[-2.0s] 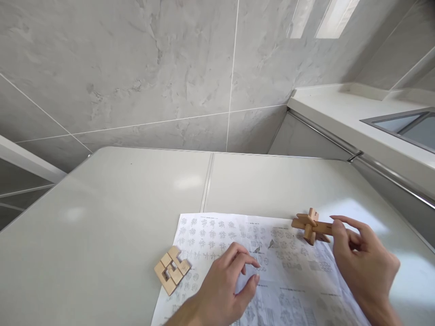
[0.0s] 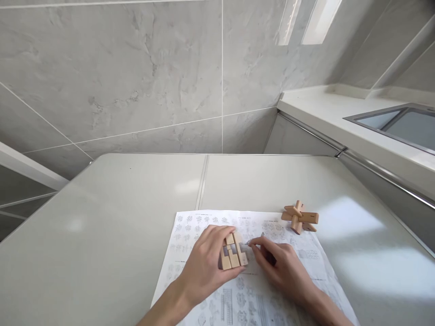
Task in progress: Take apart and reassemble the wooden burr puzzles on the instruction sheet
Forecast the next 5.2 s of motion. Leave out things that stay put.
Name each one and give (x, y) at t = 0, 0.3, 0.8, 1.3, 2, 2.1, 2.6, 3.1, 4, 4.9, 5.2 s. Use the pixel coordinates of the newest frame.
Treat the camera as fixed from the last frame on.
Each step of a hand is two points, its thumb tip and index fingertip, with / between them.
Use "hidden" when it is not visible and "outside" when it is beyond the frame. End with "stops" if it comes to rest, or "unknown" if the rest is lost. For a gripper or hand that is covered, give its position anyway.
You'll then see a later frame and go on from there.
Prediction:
light wooden block burr puzzle: (232, 252) (244, 250) (237, 251) (234, 241) (238, 248) (239, 249) (240, 252) (240, 253) (224, 227) (231, 242) (236, 247)
light notched wooden block: hidden hidden (249, 253) (252, 232) (243, 249) (242, 250) (242, 249) (241, 248) (223, 222) hidden hidden
left hand: (243, 267)/(238, 231) (256, 270)/(251, 233) (239, 273)/(234, 240) (242, 264)/(237, 227) (246, 273)/(240, 232) (246, 275)/(240, 233) (247, 282)/(244, 239) (248, 284)/(244, 241) (236, 243)/(223, 217) (245, 267)/(237, 233) (246, 275)/(242, 237)
right hand: (255, 247)/(250, 252) (258, 239)/(256, 243) (249, 268)/(252, 262) (258, 242)/(251, 235) (256, 253)/(247, 248) (255, 254)/(246, 248) (257, 252)/(247, 249) (256, 252)/(247, 249) (241, 257)/(242, 254) (252, 256)/(244, 244) (251, 255)/(244, 245)

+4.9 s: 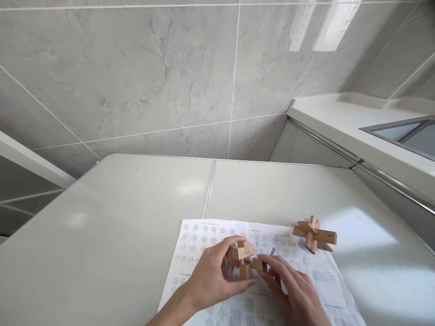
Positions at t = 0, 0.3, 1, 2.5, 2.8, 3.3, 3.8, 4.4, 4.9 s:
light wooden block burr puzzle: (243, 257) (248, 263) (253, 269) (285, 232) (291, 228) stops
brown flat-slat burr puzzle: (313, 235) (313, 235) (313, 235) (313, 235) (318, 230) (320, 225) stops
left hand: (258, 287)/(249, 246) (259, 295)/(254, 251) (266, 304)/(260, 254) (242, 250)/(241, 233) (240, 247)/(239, 233) (240, 244)/(242, 248) (230, 234)/(232, 238) (219, 225)/(222, 227) (219, 226)/(222, 229)
right hand: (265, 274)/(256, 260) (265, 273)/(256, 260) (272, 280)/(261, 266) (289, 232)/(293, 256) (291, 232)/(287, 247) (275, 245)/(277, 259) (274, 243)/(274, 255) (271, 247)/(272, 265) (270, 246)/(271, 261)

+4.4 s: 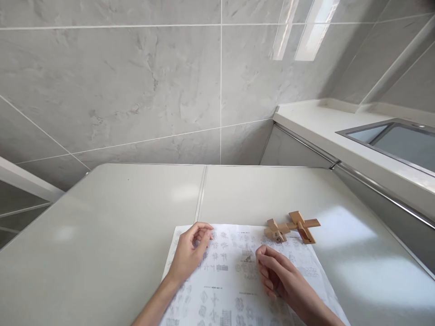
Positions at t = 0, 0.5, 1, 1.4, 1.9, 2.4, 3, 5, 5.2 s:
brown flat-slat burr puzzle: (302, 226) (302, 226) (302, 226) (302, 226) (302, 226) (302, 226) (302, 226) (250, 279) (248, 280)
left hand: (211, 232)/(213, 233) (211, 233)/(214, 236) (211, 233)/(214, 236) (212, 233)/(214, 236) (212, 233)/(215, 236) (213, 233)/(215, 237) (213, 233)/(215, 237) outside/(250, 255) outside/(250, 256)

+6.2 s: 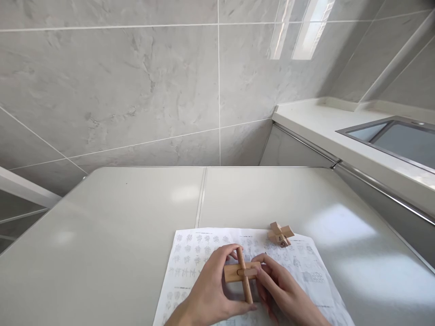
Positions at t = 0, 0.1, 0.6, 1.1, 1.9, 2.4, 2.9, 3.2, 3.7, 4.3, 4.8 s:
brown slotted wooden slat: (245, 275) (245, 275) (245, 276) (243, 275) (233, 267) (206, 239) (186, 244) (184, 247) stops
left hand: (256, 314)/(241, 250) (255, 314)/(242, 250) (254, 313)/(242, 252) (253, 310)/(242, 253) (240, 302)/(234, 247) (212, 257)/(203, 226) (191, 260)/(182, 234) (195, 266)/(187, 231) (243, 274)/(246, 265) (241, 269)/(243, 263) (240, 268)/(243, 265)
right hand: (253, 263)/(252, 279) (253, 263)/(249, 272) (252, 264)/(248, 273) (253, 264)/(249, 273) (257, 260)/(255, 270) (258, 260)/(257, 270) (257, 263)/(256, 270) (258, 265)/(257, 272) (258, 264)/(256, 266) (254, 265)/(252, 264) (252, 270)/(244, 262)

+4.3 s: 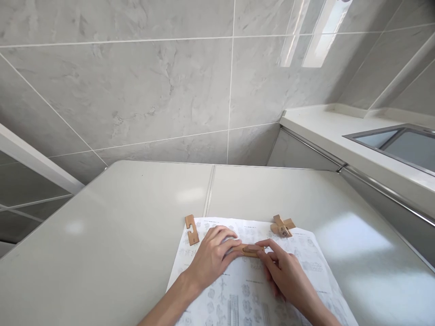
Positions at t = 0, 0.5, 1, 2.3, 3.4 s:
brown flat-slat burr puzzle: (250, 250) (249, 250) (233, 259) (190, 231) (190, 231)
brown slotted wooden slat: (192, 230) (192, 230) (192, 230) (178, 240) (181, 236)
brown slotted wooden slat: hidden (250, 247) (239, 254) (203, 230) (199, 228)
left hand: (243, 250)/(245, 246) (242, 250)/(245, 249) (239, 273)/(234, 263) (178, 235)/(176, 231) (243, 270)/(253, 272)
right hand: (256, 249)/(253, 250) (253, 253)/(246, 247) (233, 258)/(238, 267) (201, 237)/(203, 227) (289, 230)/(292, 228)

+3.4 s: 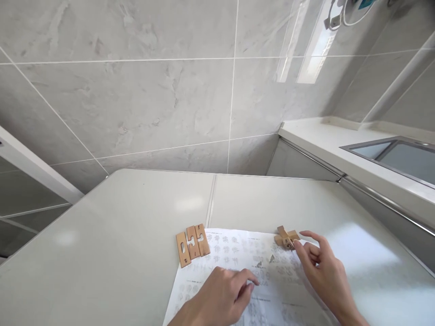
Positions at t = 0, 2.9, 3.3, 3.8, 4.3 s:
light wooden block burr puzzle: (286, 238) (253, 303) (253, 300) (249, 287) (239, 272)
left hand: (250, 286)/(260, 289) outside/(256, 276) outside/(256, 272) (264, 312)/(251, 264) (258, 289)/(246, 258)
right hand: (296, 242)/(298, 240) (249, 300)/(246, 300) (250, 290)/(246, 293) (251, 292)/(245, 276) (260, 275)/(259, 271)

